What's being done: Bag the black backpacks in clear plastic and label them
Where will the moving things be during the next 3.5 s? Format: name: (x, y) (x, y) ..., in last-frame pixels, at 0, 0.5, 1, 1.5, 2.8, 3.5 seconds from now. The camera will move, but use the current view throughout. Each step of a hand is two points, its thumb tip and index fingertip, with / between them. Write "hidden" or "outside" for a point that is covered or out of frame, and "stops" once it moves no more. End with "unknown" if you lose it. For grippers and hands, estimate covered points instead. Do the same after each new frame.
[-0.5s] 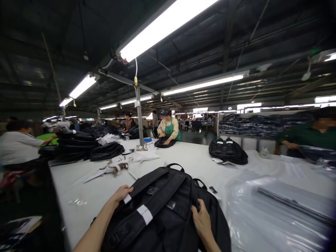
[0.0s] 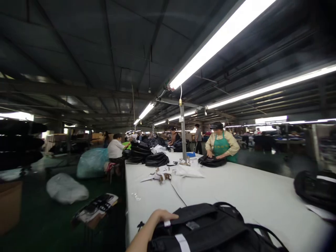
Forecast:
black backpack: (208, 250) outside hidden hidden hidden hidden

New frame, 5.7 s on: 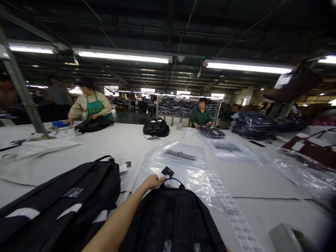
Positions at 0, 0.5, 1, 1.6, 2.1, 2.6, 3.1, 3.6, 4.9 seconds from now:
bunch of paper hang tags: (168, 174) (174, 172) (160, 171) (173, 186) (181, 186) (174, 180) (166, 205) (158, 213) (170, 192)
left hand: (164, 178)/(160, 182) (170, 174)/(170, 178) (161, 174)/(162, 177) (172, 184)/(174, 184) (166, 178)/(168, 177) (171, 175)/(167, 182) (174, 177)/(173, 181) (173, 177)/(171, 180) (161, 182)/(164, 182)

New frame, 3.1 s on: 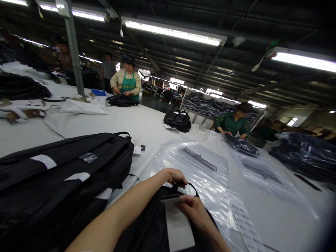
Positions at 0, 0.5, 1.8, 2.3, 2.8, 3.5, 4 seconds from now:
bunch of paper hang tags: (177, 218) (165, 222) (186, 202) (189, 223) (185, 242) (200, 230) (183, 230)
left hand: (189, 182)/(186, 186) (189, 182)/(186, 185) (175, 184)/(177, 184) (183, 218)/(187, 213) (171, 216)/(182, 213) (172, 233)/(170, 200) (170, 203)/(170, 201)
right hand: (177, 204)/(175, 205) (178, 213)/(179, 217) (183, 200)/(185, 197) (193, 198)/(187, 206) (185, 221)/(183, 225) (198, 218)/(194, 212) (181, 218)/(188, 218)

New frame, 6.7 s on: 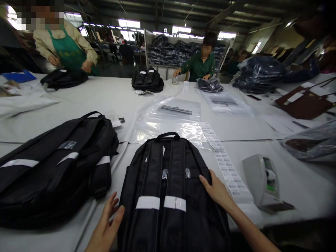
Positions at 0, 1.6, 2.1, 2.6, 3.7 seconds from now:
black backpack: (169, 196) (169, 159) stops

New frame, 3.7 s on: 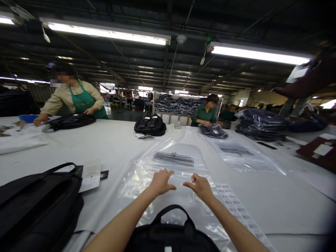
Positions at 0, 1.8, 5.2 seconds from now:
left hand: (170, 186)/(171, 174) (126, 165)/(126, 173) unknown
right hand: (184, 183)/(193, 184) (218, 194)/(220, 193) unknown

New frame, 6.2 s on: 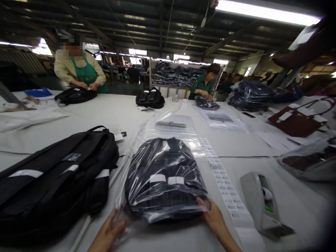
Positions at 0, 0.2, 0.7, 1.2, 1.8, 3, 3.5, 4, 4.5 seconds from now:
clear plastic bag: (164, 183) (165, 194) (171, 190) (172, 205) (171, 214) (168, 211) stops
bunch of paper hang tags: (166, 145) (164, 149) (168, 152) stops
right hand: (201, 201)/(200, 196) (217, 212)/(214, 204) (221, 215)/(220, 225) (240, 244)/(239, 239) outside (190, 205)/(179, 194) outside/(182, 242) (177, 212)/(170, 200) (170, 214)/(163, 196)

